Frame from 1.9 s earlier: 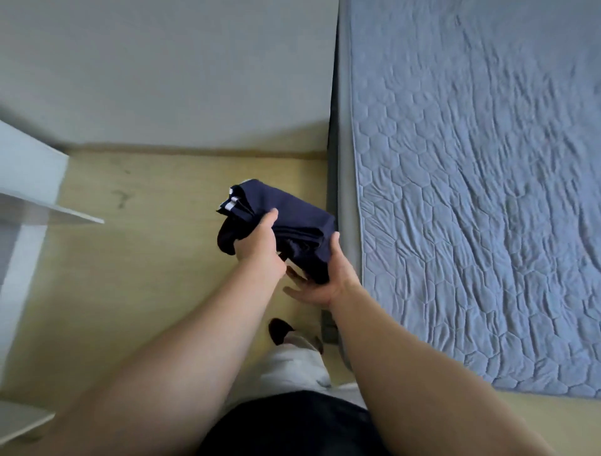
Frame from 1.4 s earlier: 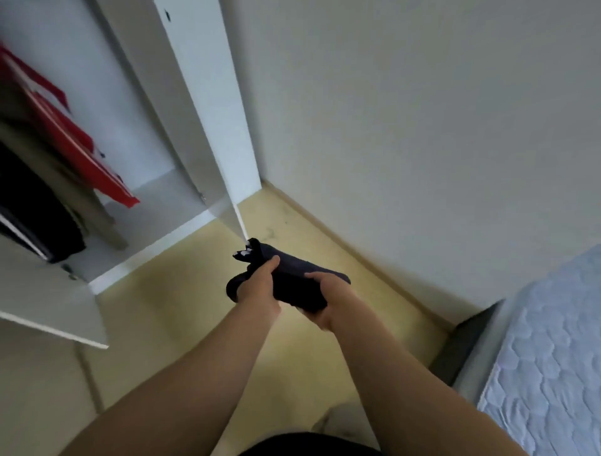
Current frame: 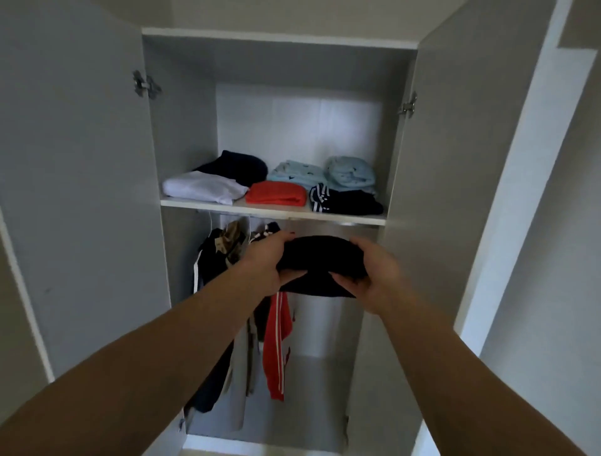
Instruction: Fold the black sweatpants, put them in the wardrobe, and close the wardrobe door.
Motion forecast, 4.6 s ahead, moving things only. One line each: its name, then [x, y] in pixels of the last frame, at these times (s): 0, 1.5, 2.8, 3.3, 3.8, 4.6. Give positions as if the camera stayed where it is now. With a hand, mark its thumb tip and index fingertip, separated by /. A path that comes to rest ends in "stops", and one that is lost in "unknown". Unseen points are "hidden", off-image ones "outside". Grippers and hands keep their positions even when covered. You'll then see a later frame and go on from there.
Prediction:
folded black sweatpants with white trim: [319, 265] [362, 200] stops
folded red garment: [276, 194] [277, 186] [244, 150] [210, 178] [211, 182] [193, 173]
left hand: [300, 237]/[297, 243] [285, 200]/[287, 191] [224, 146]/[230, 141] [183, 175]/[181, 174] [213, 164]/[204, 164] [267, 164]/[268, 170]
right hand: [343, 239]/[343, 248] [290, 182]/[290, 182] [259, 146]/[262, 142] [213, 197]/[215, 186] [227, 178]/[222, 171] [277, 160]/[278, 163]

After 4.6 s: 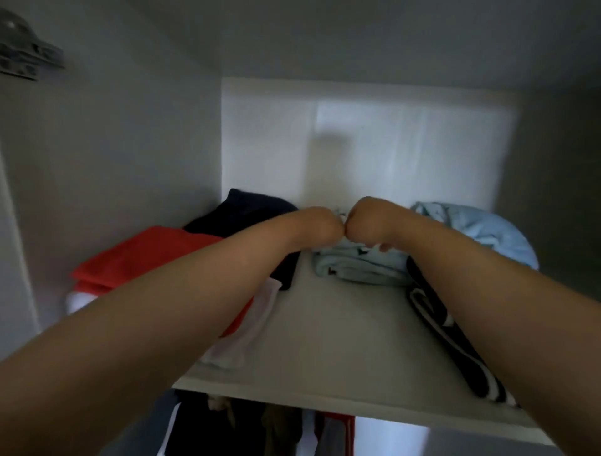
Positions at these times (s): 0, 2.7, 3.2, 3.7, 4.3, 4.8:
light blue patterned fleece garment: [479, 230] [485, 248] [483, 239] [492, 180] [377, 208] [375, 208]
left hand: [323, 235]/[322, 246] [485, 264]/[487, 223] [467, 279]/[487, 232] [445, 200]/[479, 157] [362, 239]/[381, 201] [380, 162]/[372, 154]
right hand: [351, 231]/[353, 238] [528, 240]/[498, 247] [504, 243]/[485, 246] [493, 184]/[487, 180] [390, 216]/[382, 226] [401, 171]/[405, 162]

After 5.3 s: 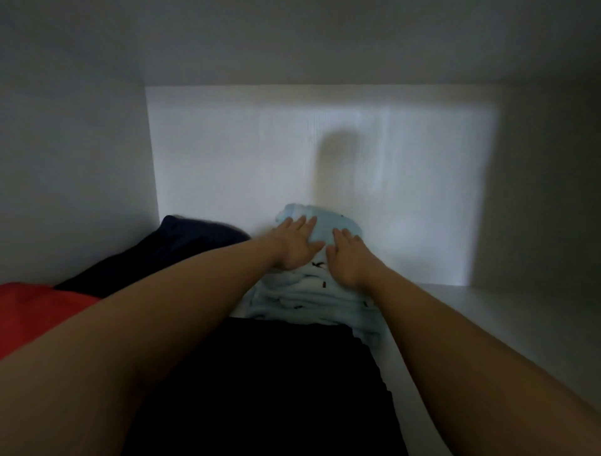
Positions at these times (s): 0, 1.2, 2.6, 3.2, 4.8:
folded black sweatpants with white trim: [272, 386] [207, 430] [243, 427] stops
light blue patterned fleece garment: [317, 246] outside hidden hidden hidden
right hand: [328, 246]/[337, 232] outside outside outside outside

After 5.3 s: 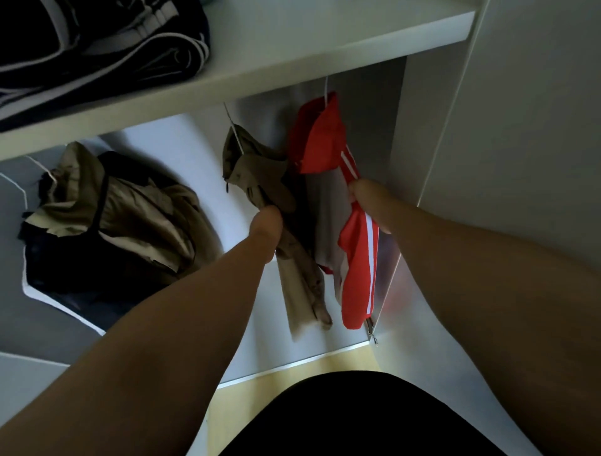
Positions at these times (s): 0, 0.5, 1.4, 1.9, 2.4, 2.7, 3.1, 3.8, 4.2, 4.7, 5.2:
red jacket with white stripes: [343, 207] [323, 204] [339, 200] stops
olive button shirt: [281, 236] [261, 239] [258, 222] [267, 226] [269, 222] [251, 226] [201, 258] [233, 289] stops
black and tan jacket: [127, 221] [127, 221] [121, 271] [184, 256] [205, 250] [176, 260] [92, 305] outside stops
white wardrobe door with black knob: [521, 150] [521, 150] [521, 150] [521, 150] [521, 150] [521, 150] [521, 150] [521, 150] [521, 150] [521, 150] outside
right hand: [353, 192]/[345, 194] [332, 194]/[351, 185] [233, 219]/[256, 187] [268, 204]/[287, 186] [263, 207]/[286, 188] [239, 200]/[256, 194] [139, 239]/[165, 242] unknown

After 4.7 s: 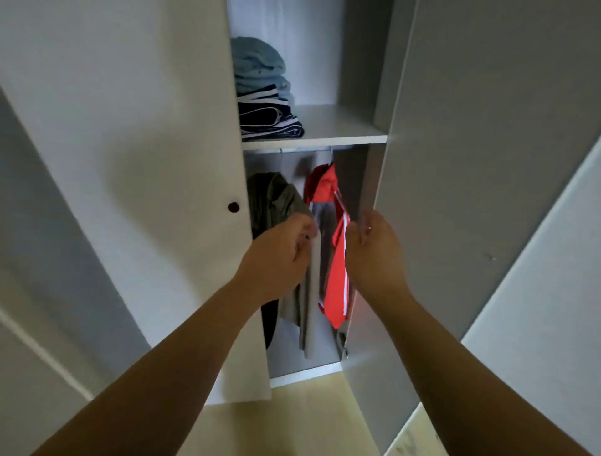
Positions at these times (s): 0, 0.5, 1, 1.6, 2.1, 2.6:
white wardrobe door with black knob: [150, 179] [150, 179] [150, 179] [148, 166] [144, 167] [142, 165]
white wardrobe door with black knob: [479, 179] [476, 180] [414, 202] [327, 164] [316, 151] [312, 152]
left hand: [309, 240]/[315, 231] [413, 246]/[424, 239] [373, 223]/[373, 218] [244, 219]/[244, 204] [233, 210]/[227, 183] [231, 216]/[225, 188]
right hand: [354, 224]/[360, 212] [488, 240]/[518, 230] [435, 251]/[419, 240] [301, 226]/[281, 192] [275, 205]/[265, 176] [280, 202]/[266, 175]

